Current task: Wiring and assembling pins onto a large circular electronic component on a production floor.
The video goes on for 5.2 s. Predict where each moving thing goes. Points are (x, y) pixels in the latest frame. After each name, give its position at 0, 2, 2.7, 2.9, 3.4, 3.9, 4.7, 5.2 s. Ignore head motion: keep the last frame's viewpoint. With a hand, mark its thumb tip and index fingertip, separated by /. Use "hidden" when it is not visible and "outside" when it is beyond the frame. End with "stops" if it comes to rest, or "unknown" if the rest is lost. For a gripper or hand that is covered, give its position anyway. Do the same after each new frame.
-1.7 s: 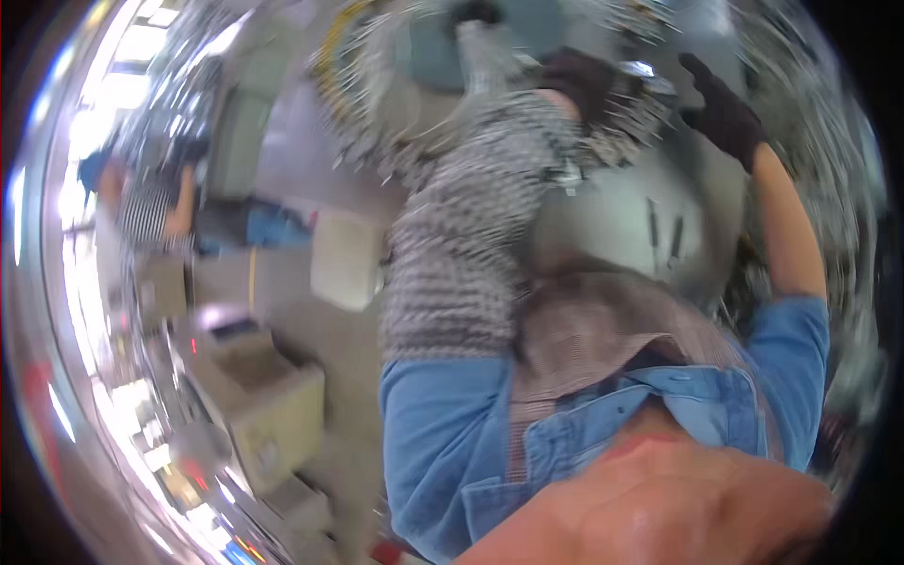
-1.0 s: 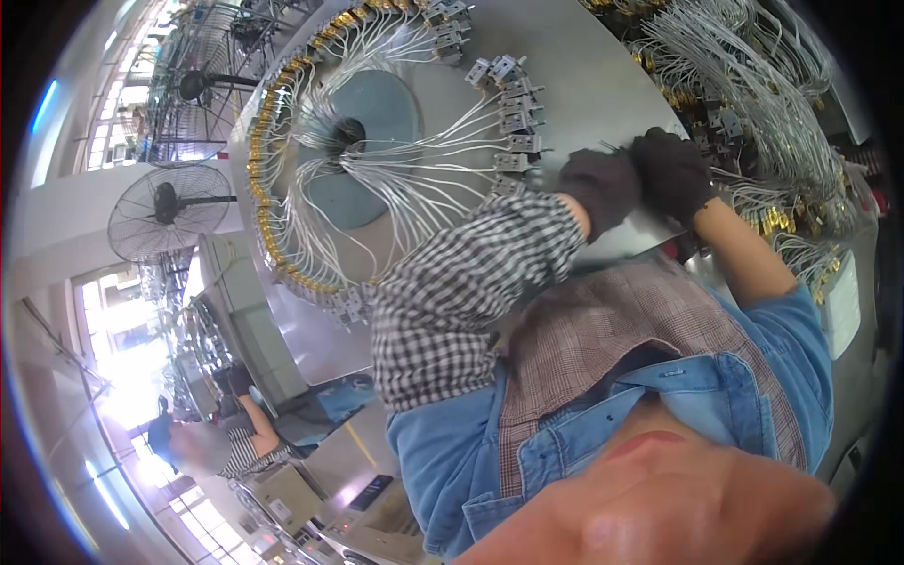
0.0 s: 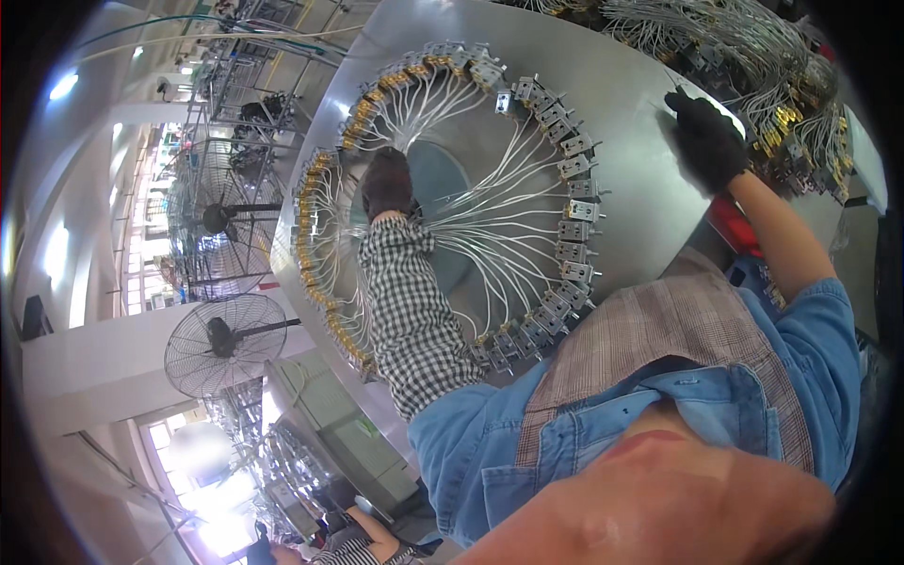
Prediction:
slim metal precision screwdriver: hidden (541, 126) (445, 138) (449, 145) (486, 178) (492, 181) (498, 183) (499, 188)
gray-handled screwdriver: (679, 93) (594, 38) (608, 65) (612, 72) (574, 64) (566, 78) stops
metal thermostat with capillary wire: (503, 102) (503, 102) (503, 102) (503, 102) (503, 102) (553, 139) (561, 138) (563, 140)
left hand: (392, 166)/(389, 162) (582, 139)/(581, 137) (462, 126)/(463, 120) (461, 127)/(460, 123) (474, 172)/(477, 155) (493, 171)/(491, 150) (498, 171)/(490, 153) (497, 168)/(499, 157)
right hand: (668, 122)/(674, 101) (588, 86)/(569, 76) (627, 49)/(612, 16) (616, 43)/(605, 29) (577, 31)/(567, 25) (564, 52)/(549, 41) (560, 57)/(545, 55) (571, 73)/(551, 62)

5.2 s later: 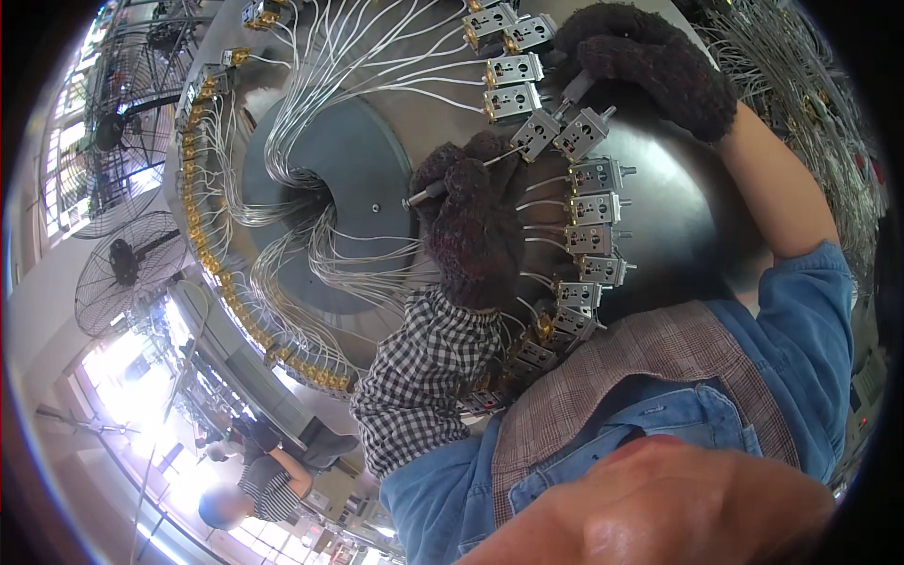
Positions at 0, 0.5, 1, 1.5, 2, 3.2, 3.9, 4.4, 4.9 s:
slim metal precision screwdriver: (446, 184) (453, 189) (448, 188) (445, 189) (448, 189) (449, 189) (447, 188) (472, 189) (473, 186)
gray-handled screwdriver: (579, 86) (587, 92) (585, 89) (585, 87) (585, 87) (583, 88) (583, 88) (631, 96) (625, 98)
left hand: (454, 172)/(459, 155) (475, 176)/(474, 151) (466, 174)/(472, 149) (456, 179)/(464, 150) (465, 180)/(472, 152) (470, 178)/(473, 156) (461, 181)/(472, 157) (500, 175)/(505, 173) (498, 160)/(511, 153)
right hand: (592, 78)/(572, 52) (599, 86)/(577, 52) (585, 60)/(570, 60) (588, 55)/(570, 48) (589, 54)/(570, 51) (581, 58)/(565, 49) (597, 54)/(576, 45) (651, 73)/(628, 51) (642, 69)/(618, 46)

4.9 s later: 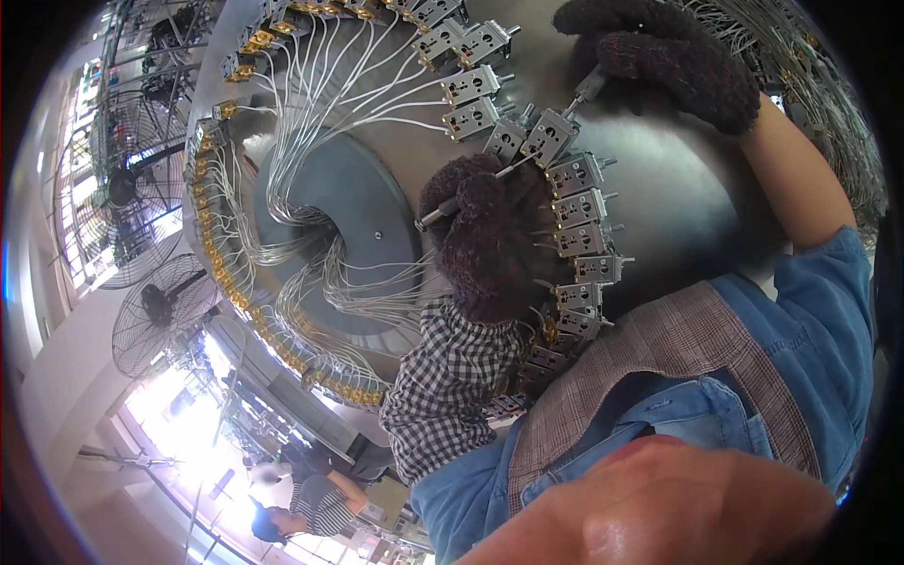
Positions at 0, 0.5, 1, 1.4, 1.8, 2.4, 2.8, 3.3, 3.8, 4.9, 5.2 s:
right hand: (601, 49)/(574, 31) (603, 43)/(568, 27) (587, 28)/(566, 26) (604, 38)/(583, 33) (599, 49)/(565, 30) (583, 36)/(560, 28) (581, 38)/(575, 38) (580, 37)/(568, 31) (583, 35)/(574, 48) (590, 34)/(577, 41) (578, 21)/(559, 15)

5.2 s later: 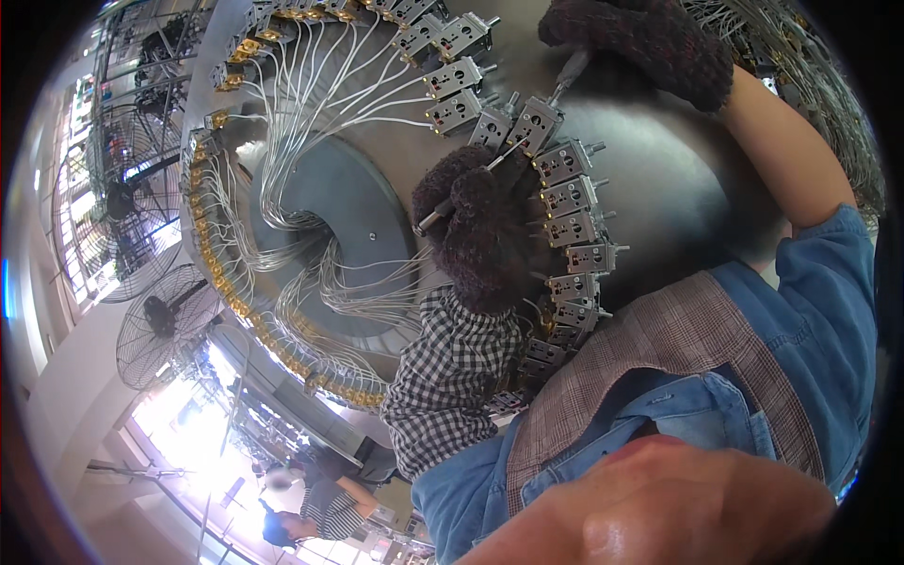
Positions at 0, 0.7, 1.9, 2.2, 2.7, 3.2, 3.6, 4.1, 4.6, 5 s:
left hand: (468, 168)/(483, 153) (474, 165)/(480, 148) (467, 178)/(483, 169) (467, 167)/(490, 175) (465, 170)/(477, 152) (466, 174)/(489, 164) (464, 179)/(482, 155) (440, 195)/(489, 164) (466, 199)/(490, 160) (487, 199)/(488, 152)
right hand: (559, 11)/(540, 7) (557, 24)/(558, 43) (557, 19)/(552, 34) (566, 29)/(546, 35) (550, 33)/(523, 24) (547, 20)/(540, 28) (549, 20)/(545, 34) (553, 22)/(547, 38) stops

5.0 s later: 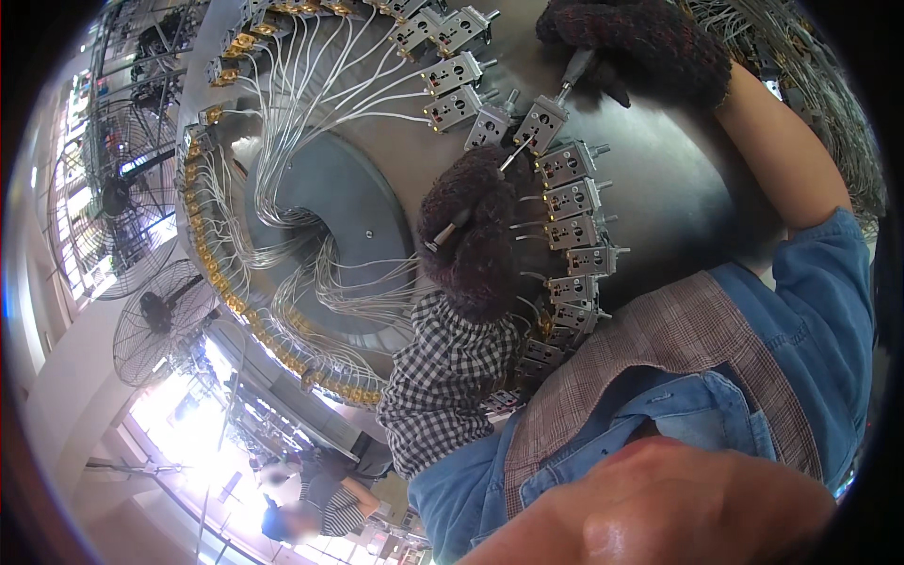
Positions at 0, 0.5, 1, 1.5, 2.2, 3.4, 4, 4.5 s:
gray-handled screwdriver: (578, 65) (572, 65) (568, 65) (568, 61) (572, 64) (626, 129) (624, 130) (616, 128)
left hand: (486, 200)/(488, 152) (480, 192)/(486, 148) (467, 204)/(474, 152) (469, 217)/(461, 161) (478, 213)/(482, 159) (463, 193)/(481, 163) stops
right hand: (562, 23)/(554, 38) (559, 22)/(552, 38) (565, 20)/(547, 24) (560, 19)/(541, 19) (584, 28)/(555, 19) (660, 106)/(630, 69) (652, 106)/(628, 78) (638, 99)/(617, 72)

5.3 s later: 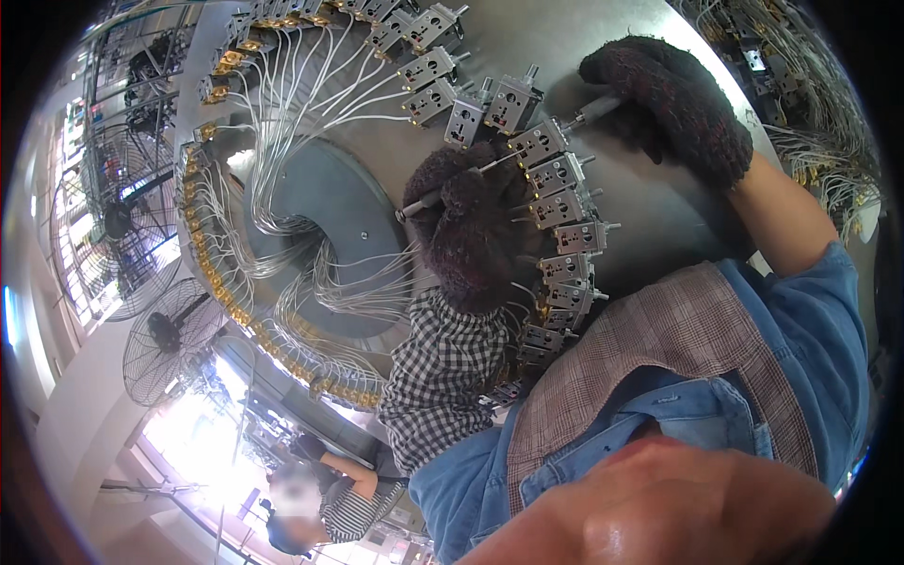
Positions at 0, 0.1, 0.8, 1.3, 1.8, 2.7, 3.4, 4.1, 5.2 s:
slim metal precision screwdriver: (439, 195) (439, 195) (438, 193) (438, 194) (445, 214) (449, 212) (446, 207) (443, 208) (456, 223)
gray-handled screwdriver: (599, 107) (600, 106) (598, 108) (606, 104) (611, 147) (605, 143) (603, 144) (604, 144) (611, 178)
left hand: (461, 175)/(479, 155) (457, 177)/(473, 154) (457, 179)/(473, 155) (457, 186)/(468, 156) (468, 207)/(483, 185) (475, 200)/(487, 176) (466, 197)/(484, 175) (463, 197)/(477, 175) (465, 212)/(484, 192)
right hand: (617, 68)/(591, 67) (616, 63)/(590, 58) (617, 67)/(591, 50) (637, 73)/(606, 55) (644, 118)/(614, 92) (635, 113)/(607, 94) (633, 108)/(600, 90) (635, 116)/(605, 98) (650, 167)/(622, 130)

